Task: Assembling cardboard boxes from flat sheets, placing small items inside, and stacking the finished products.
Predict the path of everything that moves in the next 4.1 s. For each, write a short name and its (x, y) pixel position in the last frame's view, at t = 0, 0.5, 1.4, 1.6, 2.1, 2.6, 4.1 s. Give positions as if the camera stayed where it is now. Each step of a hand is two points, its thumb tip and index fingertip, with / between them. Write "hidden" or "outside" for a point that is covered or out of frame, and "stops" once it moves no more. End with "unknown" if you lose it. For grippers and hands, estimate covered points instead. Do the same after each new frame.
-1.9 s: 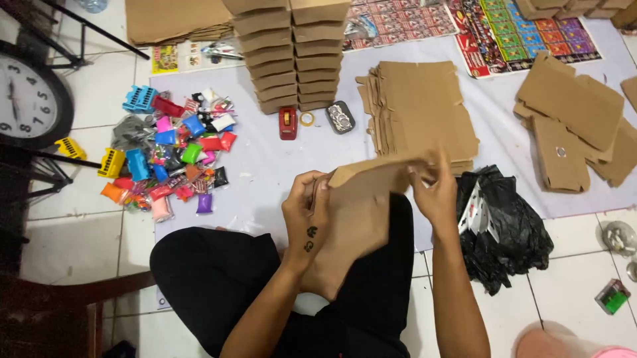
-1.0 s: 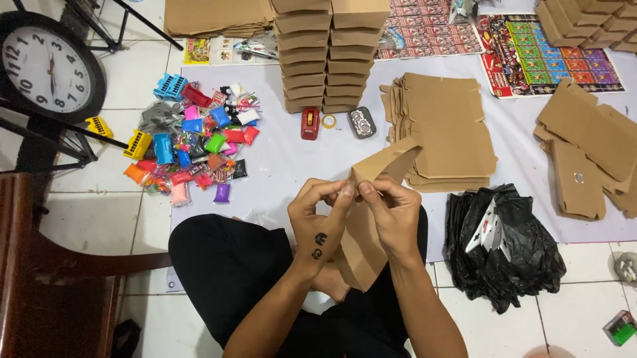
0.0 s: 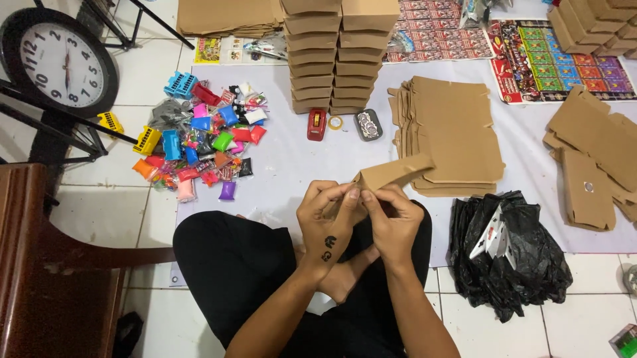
brown cardboard box: (370, 189) (370, 190) (381, 194) (380, 192) (377, 195) (373, 199) (355, 205)
left hand: (357, 188)/(356, 180) (358, 190)/(358, 180) (369, 197)/(372, 185) (375, 199)/(374, 187) (374, 204)/(371, 198) (377, 213)/(376, 201) (327, 212)/(339, 189)
right hand: (363, 193)/(363, 197) (365, 191)/(365, 193) (376, 194)/(372, 193) (379, 197)/(377, 197) (379, 203)/(375, 193) (393, 193)/(382, 186) (359, 176)/(359, 195)

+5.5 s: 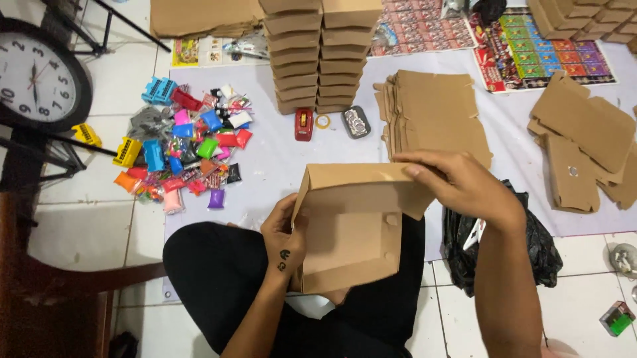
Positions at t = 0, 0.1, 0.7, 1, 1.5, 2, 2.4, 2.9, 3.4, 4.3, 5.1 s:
brown cardboard box: (350, 224) (351, 225) (333, 212) (307, 177) (320, 142) (326, 129) stops
left hand: (302, 207)/(304, 193) (303, 209)/(306, 195) (281, 201)/(277, 187) (271, 172)/(265, 160) (286, 136)/(284, 127) (281, 165)/(268, 145) (280, 176)/(280, 186) (285, 177)/(279, 191) (229, 169)/(232, 166) (486, 210)/(491, 203) (489, 232)/(491, 231)
right hand: (414, 171)/(398, 158) (409, 175)/(396, 164) (450, 150)/(421, 135) (390, 213)/(402, 200) (386, 212)/(395, 199) (387, 211)/(394, 198) (387, 212)/(394, 198) (389, 215)/(397, 201) (393, 217)/(402, 204) outside outside

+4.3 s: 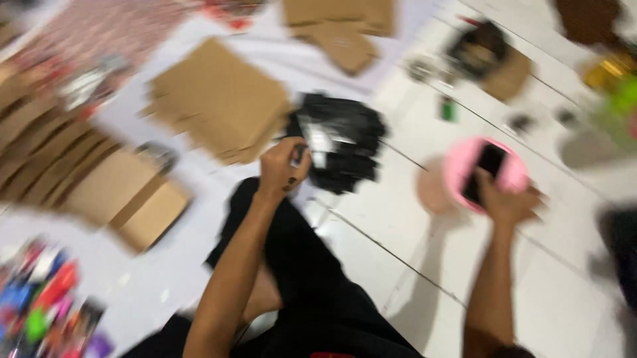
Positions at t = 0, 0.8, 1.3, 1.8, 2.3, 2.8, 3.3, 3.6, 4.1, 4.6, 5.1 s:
white toy airplane: (318, 142) (318, 142) (318, 142) (318, 142) (330, 138) (384, 127) (347, 134) (336, 135) (336, 146) stops
black plastic bag: hidden hidden hidden hidden hidden (339, 141) (291, 159) (217, 187) (151, 254) (147, 271) (160, 257)
left hand: (306, 152)/(303, 144) (325, 164)/(325, 162) (311, 166)/(310, 157) (219, 215)/(213, 207) (205, 250)/(201, 246) (320, 151)/(318, 179) (285, 164)/(282, 169) (206, 185)/(205, 183) (130, 266)/(142, 263) (126, 287)/(99, 296) (173, 289)/(162, 282)
right hand: (481, 173)/(524, 183) (466, 174)/(497, 186) (473, 168)/(514, 185) (400, 135)/(406, 128) (326, 146)/(342, 125) (376, 137)/(386, 120) (343, 145)/(351, 117) (324, 147)/(331, 114) (217, 247)/(208, 230) (186, 255)/(167, 250) (181, 251)/(167, 251)

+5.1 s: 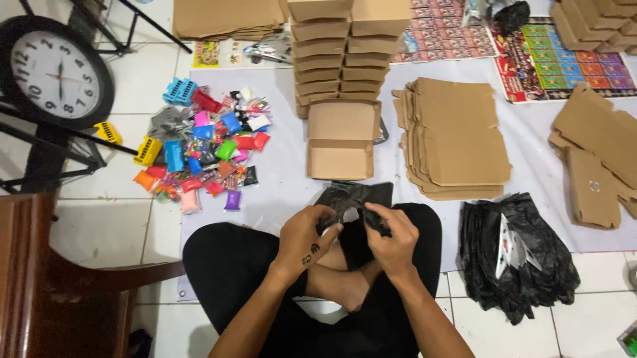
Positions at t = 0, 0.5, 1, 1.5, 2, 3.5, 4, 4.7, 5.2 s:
black plastic bag: (353, 202) (345, 205) (358, 224) (375, 198) (353, 196) (344, 229) (347, 231) (338, 222) (345, 219)
left hand: (337, 229)/(332, 216) (315, 220)/(318, 211) (310, 202)/(314, 199) (312, 201)/(323, 182) (305, 199)/(303, 161) (252, 161)/(253, 160) (200, 147)/(191, 134) (199, 126)/(199, 128) (212, 128)/(198, 126)
right hand: (369, 212)/(368, 205) (379, 212)/(385, 231) (404, 229)/(393, 229) (429, 197)/(435, 184) (393, 197)/(393, 170) (370, 233)/(359, 212) (374, 231)/(368, 208) (369, 233)/(365, 211) (377, 225)/(375, 213)

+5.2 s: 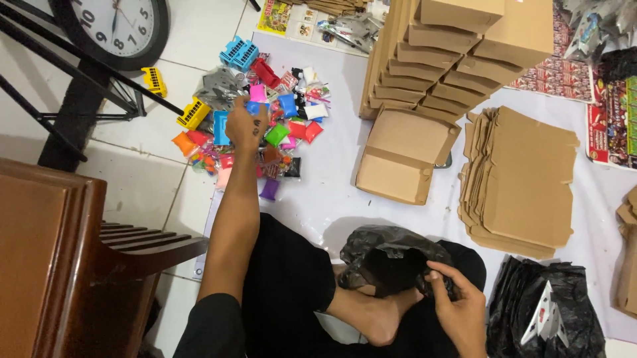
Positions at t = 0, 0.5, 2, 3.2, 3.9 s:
black plastic bag: (393, 259) (402, 256) outside outside outside
blue clay packet: (256, 107) (259, 107) (478, 344) (481, 348) (498, 330)
left hand: (262, 107)/(247, 100) (257, 113)/(253, 105) (477, 342)/(476, 330) (480, 347)/(480, 333) (488, 305)/(484, 308)
right hand: (431, 279)/(430, 264) (439, 281)/(437, 270) (450, 331)/(443, 320) (450, 341)/(446, 322) (459, 314)/(465, 328)

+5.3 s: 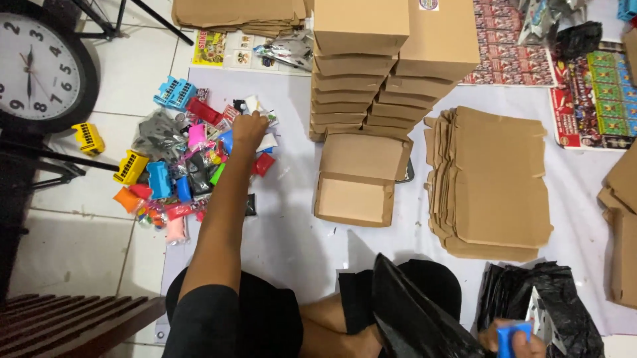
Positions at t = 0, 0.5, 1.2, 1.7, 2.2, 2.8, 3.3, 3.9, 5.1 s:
black plastic bag: (418, 313) (394, 322) outside outside outside outside outside outside outside
blue clay packet: (514, 338) (458, 304) outside outside outside outside outside outside (468, 324)
thin pink stick tool: hidden (251, 133) outside outside outside outside outside outside (255, 196)
left hand: (259, 123)/(259, 125) (245, 131)/(256, 134) outside outside outside outside outside outside (258, 211)/(248, 215)
right hand: (521, 337)/(497, 321) (456, 302)/(437, 289) outside outside outside outside outside/(382, 344) outside (483, 315)/(461, 319)

